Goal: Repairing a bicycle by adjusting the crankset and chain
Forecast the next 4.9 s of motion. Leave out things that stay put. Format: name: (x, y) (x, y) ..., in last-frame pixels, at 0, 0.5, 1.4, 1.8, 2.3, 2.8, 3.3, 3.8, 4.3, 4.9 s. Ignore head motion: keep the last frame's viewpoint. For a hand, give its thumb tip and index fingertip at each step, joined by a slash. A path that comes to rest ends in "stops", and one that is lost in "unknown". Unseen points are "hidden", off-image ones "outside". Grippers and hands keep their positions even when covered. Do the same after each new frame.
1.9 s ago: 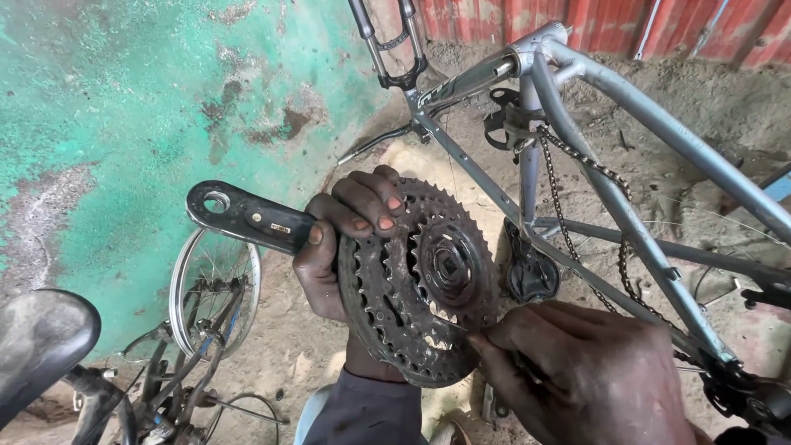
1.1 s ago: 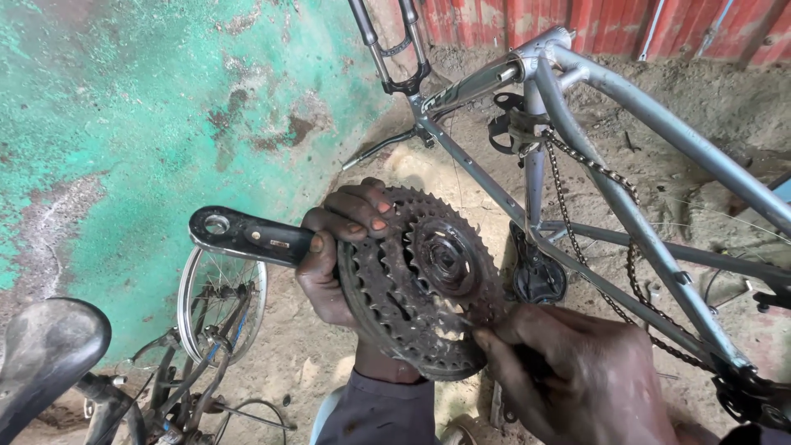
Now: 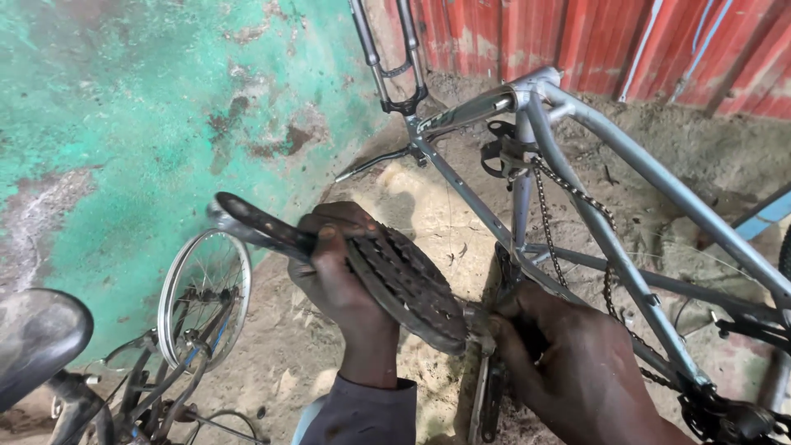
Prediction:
black triple-ring crankset: (395, 282) (401, 288) (449, 249) (454, 245) (455, 220) (454, 228) (471, 236) (463, 229) (458, 232) (476, 234)
left hand: (335, 236)/(349, 238) (355, 246)/(363, 256) (349, 229)/(379, 227) (380, 217)/(389, 210) (382, 224)/(400, 202) (443, 240)/(423, 213) (471, 240)/(439, 210) (453, 256)/(432, 237) (438, 243)/(421, 223) (470, 254)/(443, 219)
right hand: (505, 335)/(505, 343) (506, 334)/(492, 314) (520, 257)/(503, 278) (530, 253)/(515, 280) (540, 240)/(514, 251) (566, 229)/(557, 220) (550, 235)/(538, 234) (557, 249)/(551, 248) (574, 238)/(565, 225) (573, 239)/(566, 238)

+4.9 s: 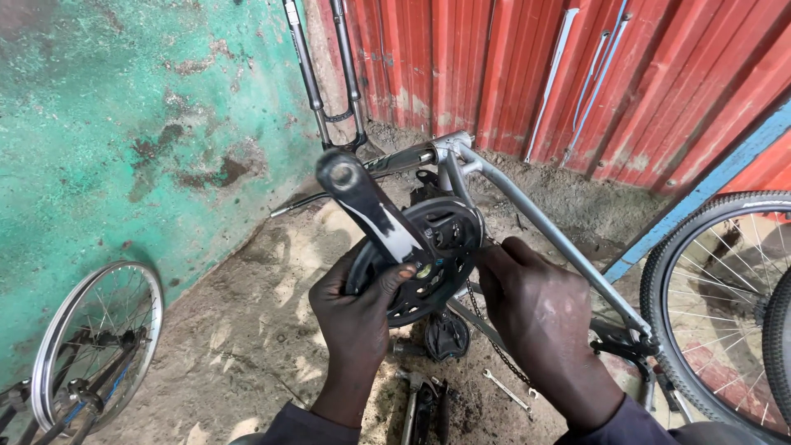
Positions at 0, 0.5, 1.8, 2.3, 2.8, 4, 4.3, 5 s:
black triple-ring crankset: (414, 257) (413, 267) (370, 251) (358, 266) (359, 281) (367, 290) (367, 291) (344, 281)
left hand: (408, 274)/(386, 242) (385, 258)/(378, 247) (302, 286)/(347, 234) (303, 307)/(332, 273) (300, 316)/(329, 285) (289, 326)/(320, 303) (285, 320)/(320, 296) (267, 284)/(319, 259)
right hand: (491, 265)/(487, 265) (520, 242)/(511, 231) (471, 274)/(440, 298) (462, 283)/(455, 276) (448, 286)/(448, 287) (444, 295)/(440, 291) (450, 292)/(446, 294) (427, 301)/(419, 304)

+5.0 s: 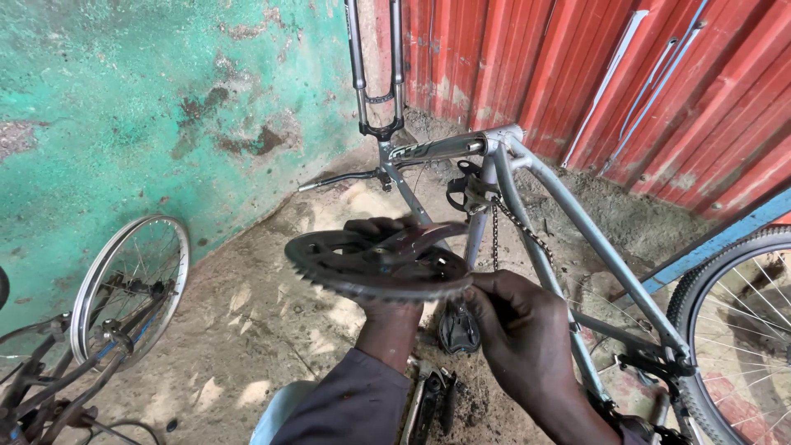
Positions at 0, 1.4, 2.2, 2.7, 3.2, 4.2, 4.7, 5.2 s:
black triple-ring crankset: (381, 262) (388, 250) (387, 255) (400, 259) (388, 253) (378, 249) (391, 252) (401, 249)
thin metal wire pick: hidden (451, 291) (436, 301) hidden hidden (444, 296) stops
left hand: (303, 256)/(358, 236) (352, 239)/(397, 223) (340, 239)/(385, 247) (343, 234)/(389, 238) (341, 235)/(385, 233) (334, 238)/(374, 242) (344, 241)/(384, 247) (348, 239)/(387, 246)
right hand: (466, 293)/(457, 295) (477, 312)/(474, 292) (457, 327)/(464, 329) (452, 323)/(467, 348) (464, 337)/(472, 353) (465, 323)/(475, 331) (451, 317)/(459, 334) (447, 314)/(454, 332)

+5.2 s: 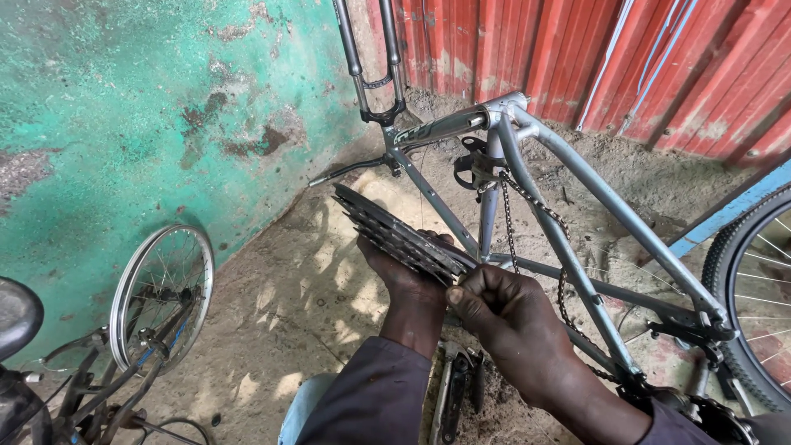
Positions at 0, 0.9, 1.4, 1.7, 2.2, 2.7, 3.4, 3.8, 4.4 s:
black triple-ring crankset: (404, 239) (386, 243) (398, 238) (404, 235) (408, 229) (396, 229) (400, 223) (409, 236) (385, 243)
left hand: (351, 234)/(389, 238) (348, 229)/(389, 231) (357, 228)/(396, 233) (361, 227)/(400, 230) (361, 222)/(401, 224) (355, 219)/(396, 220) (356, 212)/(397, 212) (364, 213)/(406, 214) (366, 211)/(410, 213)
right hand: (454, 301)/(463, 319) (475, 311)/(471, 305) (465, 301)/(462, 316) (461, 297)/(453, 306) (469, 291)/(466, 288) (484, 299)/(478, 291) (490, 275)/(481, 271) (497, 304)/(488, 300) (484, 305)/(477, 285)

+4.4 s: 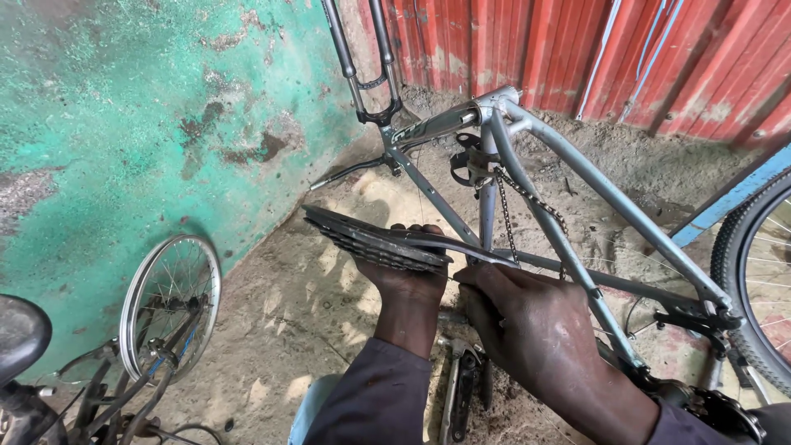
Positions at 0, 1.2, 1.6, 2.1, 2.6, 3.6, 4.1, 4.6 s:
black triple-ring crankset: (379, 242) (366, 246) (417, 222) (412, 232) (443, 248) (411, 262) (390, 261) (387, 258)
thin metal wire pick: (446, 277) (452, 267) (491, 226) hidden hidden hidden hidden hidden
left hand: (359, 211)/(402, 212) (359, 209)/(403, 209) (368, 209)/(413, 208) (358, 219)/(393, 194) (383, 226)/(409, 228) (357, 213)/(375, 224) (321, 212)/(347, 227) (318, 214)/(342, 226)
right hand: (477, 300)/(470, 281) (452, 293)/(469, 264) (465, 262)/(475, 240) (493, 246)/(482, 248) (463, 274)/(443, 283) (469, 278)/(471, 284) (459, 309)/(453, 302) (454, 312)/(449, 303)

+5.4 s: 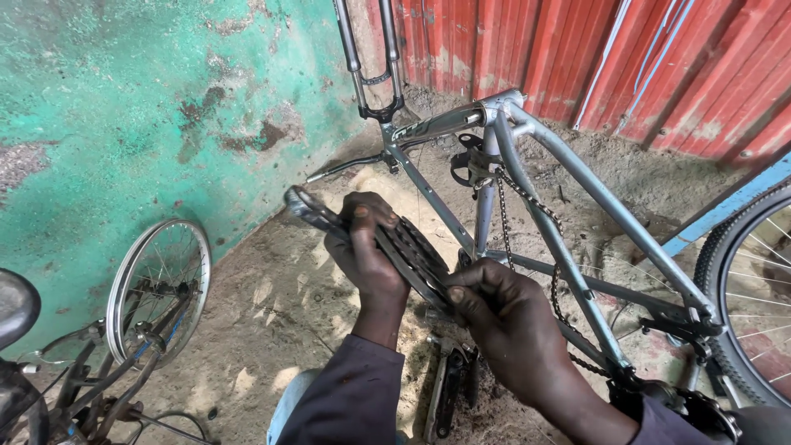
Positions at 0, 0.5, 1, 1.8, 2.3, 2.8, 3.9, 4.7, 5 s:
black triple-ring crankset: (409, 257) (409, 254) (405, 253) (404, 254) (424, 259) (402, 268) (433, 323) (430, 346) (428, 344)
thin metal wire pick: hidden hidden hidden hidden hidden hidden (558, 221) (529, 236) (524, 245)
left hand: (363, 212)/(377, 228) (368, 215)/(380, 230) (361, 219)/(373, 230) (377, 222)/(382, 231) (408, 231)/(402, 229) (384, 208)/(392, 216) (478, 259)/(477, 294) (472, 250)/(472, 305) (471, 246)/(467, 302)
right hand: (455, 304)/(445, 297) (460, 303)/(452, 298) (460, 297)/(455, 297) (476, 293)/(456, 272) (474, 317)/(465, 309) (502, 264)/(496, 264) (482, 303)/(481, 298) (476, 315)/(480, 308) (467, 318)/(478, 312)

